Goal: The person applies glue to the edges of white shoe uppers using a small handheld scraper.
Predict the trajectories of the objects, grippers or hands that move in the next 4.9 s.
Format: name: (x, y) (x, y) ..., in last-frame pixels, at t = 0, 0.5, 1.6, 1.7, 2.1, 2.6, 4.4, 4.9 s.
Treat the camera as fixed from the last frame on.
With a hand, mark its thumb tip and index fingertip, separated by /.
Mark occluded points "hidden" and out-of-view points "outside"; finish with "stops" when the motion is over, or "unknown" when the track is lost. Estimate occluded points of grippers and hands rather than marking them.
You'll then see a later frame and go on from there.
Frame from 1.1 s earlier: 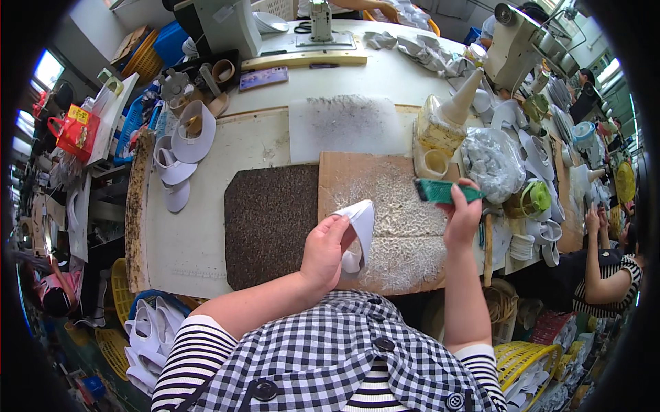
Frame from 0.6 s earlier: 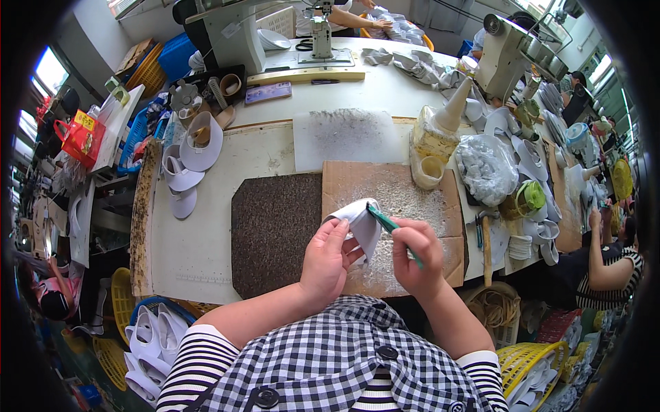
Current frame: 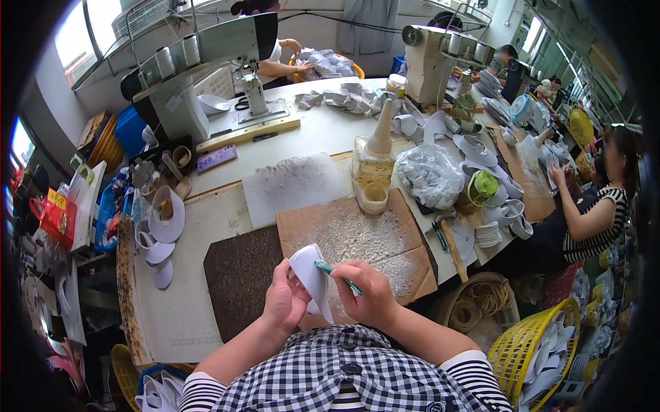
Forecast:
green glue scraper: (338, 277) (332, 277) (404, 197) (400, 210) (331, 228) (322, 281) (290, 282) (395, 197)
white shoe upper: (311, 278) (304, 277) (303, 263) (307, 261) (313, 269) (304, 278) (279, 272) (270, 276)
left hand: (290, 262)/(306, 256) (301, 279)/(296, 259) (293, 259)/(297, 247) (295, 256)/(302, 245) (296, 259)/(307, 251) (285, 261)/(295, 256) (271, 290)/(276, 279) (255, 287)/(261, 291)
right hand: (338, 279)/(338, 272) (331, 280)/(331, 272) (406, 189)/(408, 186) (403, 202)/(403, 200) (335, 225)/(337, 213) (325, 277)/(319, 273) (299, 289)/(284, 285) (397, 196)/(398, 188)

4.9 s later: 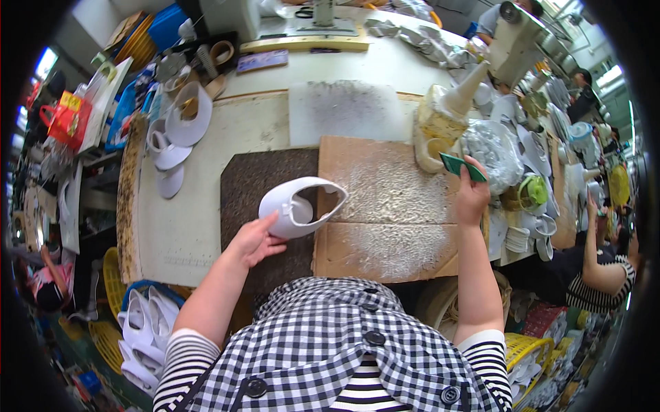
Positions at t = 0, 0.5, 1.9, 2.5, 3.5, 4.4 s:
green glue scraper: (461, 167) (460, 157) (372, 254) (326, 227) (292, 241) (341, 263)
white shoe upper: (296, 206) (299, 200) (344, 211) (215, 272) hidden hidden
left hand: (276, 216)/(281, 220) (293, 230)/(301, 228) (334, 202)/(334, 191) (203, 270)/(181, 252) (124, 260)/(116, 253) (176, 137)/(158, 133)
right hand: (463, 167)/(467, 159) (464, 152)/(468, 147) (372, 263)/(363, 256) (332, 224)/(325, 223) (294, 241)/(291, 233) (343, 263)/(346, 254)

